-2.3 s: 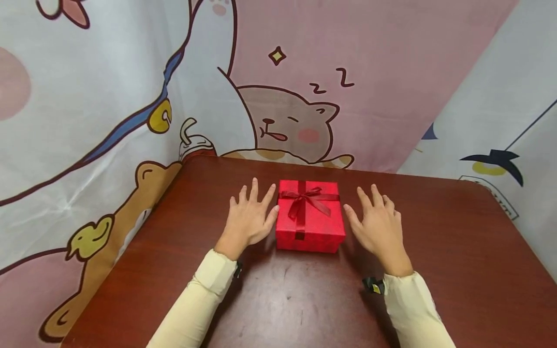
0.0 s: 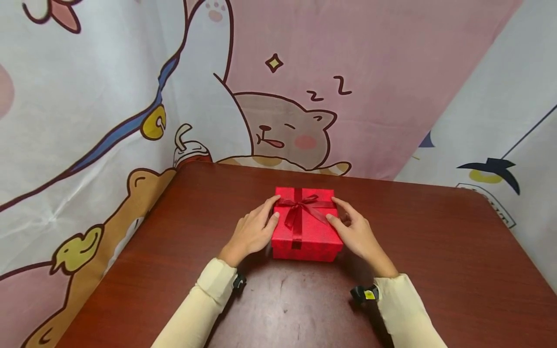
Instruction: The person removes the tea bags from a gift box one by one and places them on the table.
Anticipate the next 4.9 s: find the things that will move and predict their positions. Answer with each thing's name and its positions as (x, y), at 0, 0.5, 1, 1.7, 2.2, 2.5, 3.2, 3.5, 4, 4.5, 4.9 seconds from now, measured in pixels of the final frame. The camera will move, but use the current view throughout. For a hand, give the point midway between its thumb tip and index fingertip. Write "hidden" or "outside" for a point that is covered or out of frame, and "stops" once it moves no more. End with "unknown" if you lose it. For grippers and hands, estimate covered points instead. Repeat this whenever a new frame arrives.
red gift box lid with ribbon bow: (306, 216) (306, 212) (307, 203) (291, 200) (266, 200) (254, 202) (232, 207) (227, 210) (219, 214) (216, 217) (213, 221)
left hand: (286, 205) (286, 203) (286, 192) (268, 189) (243, 190) (233, 192) (211, 198) (206, 201) (198, 204) (195, 206) (194, 210)
right hand: (337, 208) (337, 204) (339, 194) (322, 188) (298, 187) (287, 189) (264, 196) (259, 200) (251, 205) (247, 208) (242, 213)

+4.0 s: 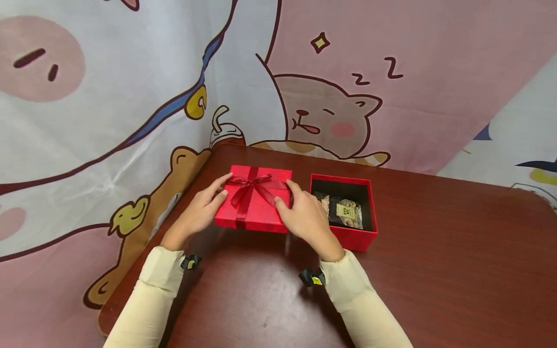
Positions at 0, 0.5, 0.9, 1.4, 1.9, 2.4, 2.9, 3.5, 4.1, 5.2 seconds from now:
red gift box lid with ribbon bow: (256, 195) (253, 197) (249, 201) (251, 204) (253, 208) stops
left hand: (236, 184) (232, 185) (230, 189) (234, 194) (237, 198) (238, 202) (236, 198) (242, 194) (253, 190) (290, 190)
right hand: (287, 188) (282, 192) (276, 196) (275, 200) (276, 204) (276, 205) (277, 201) (275, 195) (277, 188) (328, 179)

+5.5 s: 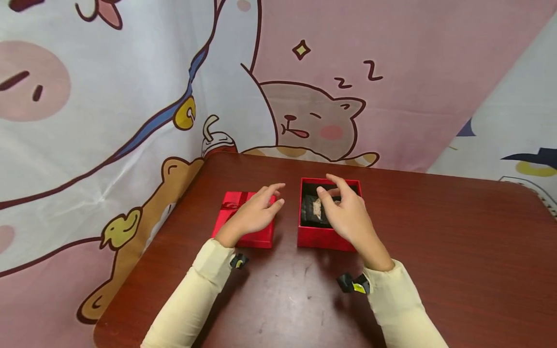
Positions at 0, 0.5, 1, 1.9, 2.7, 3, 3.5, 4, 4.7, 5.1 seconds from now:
left hand: (291, 193) (302, 194) (305, 196) (308, 200) stops
right hand: (328, 180) (337, 185) (338, 190) (333, 194) (333, 197) (335, 197) (335, 196) (332, 202) (331, 211) (331, 210)

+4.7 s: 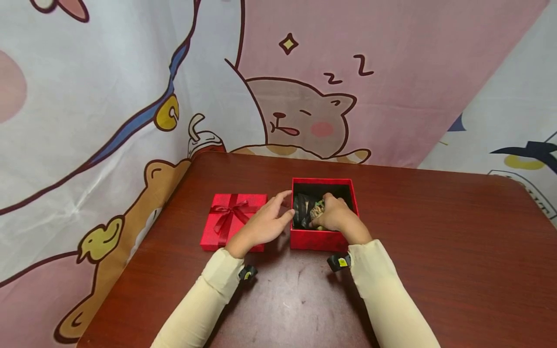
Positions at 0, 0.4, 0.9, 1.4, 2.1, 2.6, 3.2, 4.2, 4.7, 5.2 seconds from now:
black tea bag with yellow label: (317, 213) (316, 212) (312, 215) (313, 216) (314, 214) (315, 210) (330, 205) (367, 204) (380, 209) (385, 215)
right hand: (324, 211) (323, 210) (321, 205) (320, 202) (323, 196) (324, 196) (342, 191) (384, 190) (401, 196) (407, 207)

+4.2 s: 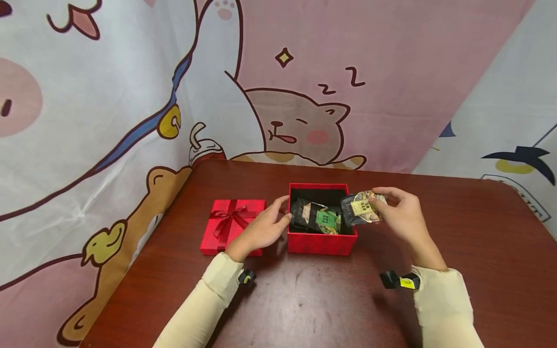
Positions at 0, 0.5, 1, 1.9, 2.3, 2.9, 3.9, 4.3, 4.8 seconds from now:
black tea bag with yellow label: (361, 208) (372, 212) (378, 219) (385, 241) (386, 240) (383, 242) (378, 245) stops
right hand: (377, 194) (394, 200) (400, 211) (404, 231) (402, 233) (403, 236) (403, 234) (405, 227) (404, 216)

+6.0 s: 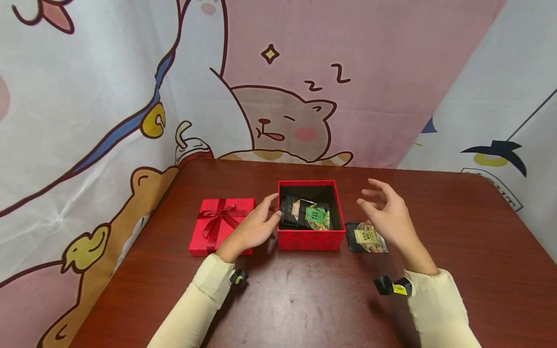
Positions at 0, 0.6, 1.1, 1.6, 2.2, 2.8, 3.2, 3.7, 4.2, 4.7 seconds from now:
right hand: (368, 189) (350, 183) (331, 187) (324, 187) (317, 190) (318, 192) (316, 194) (315, 196) (312, 205) (312, 212)

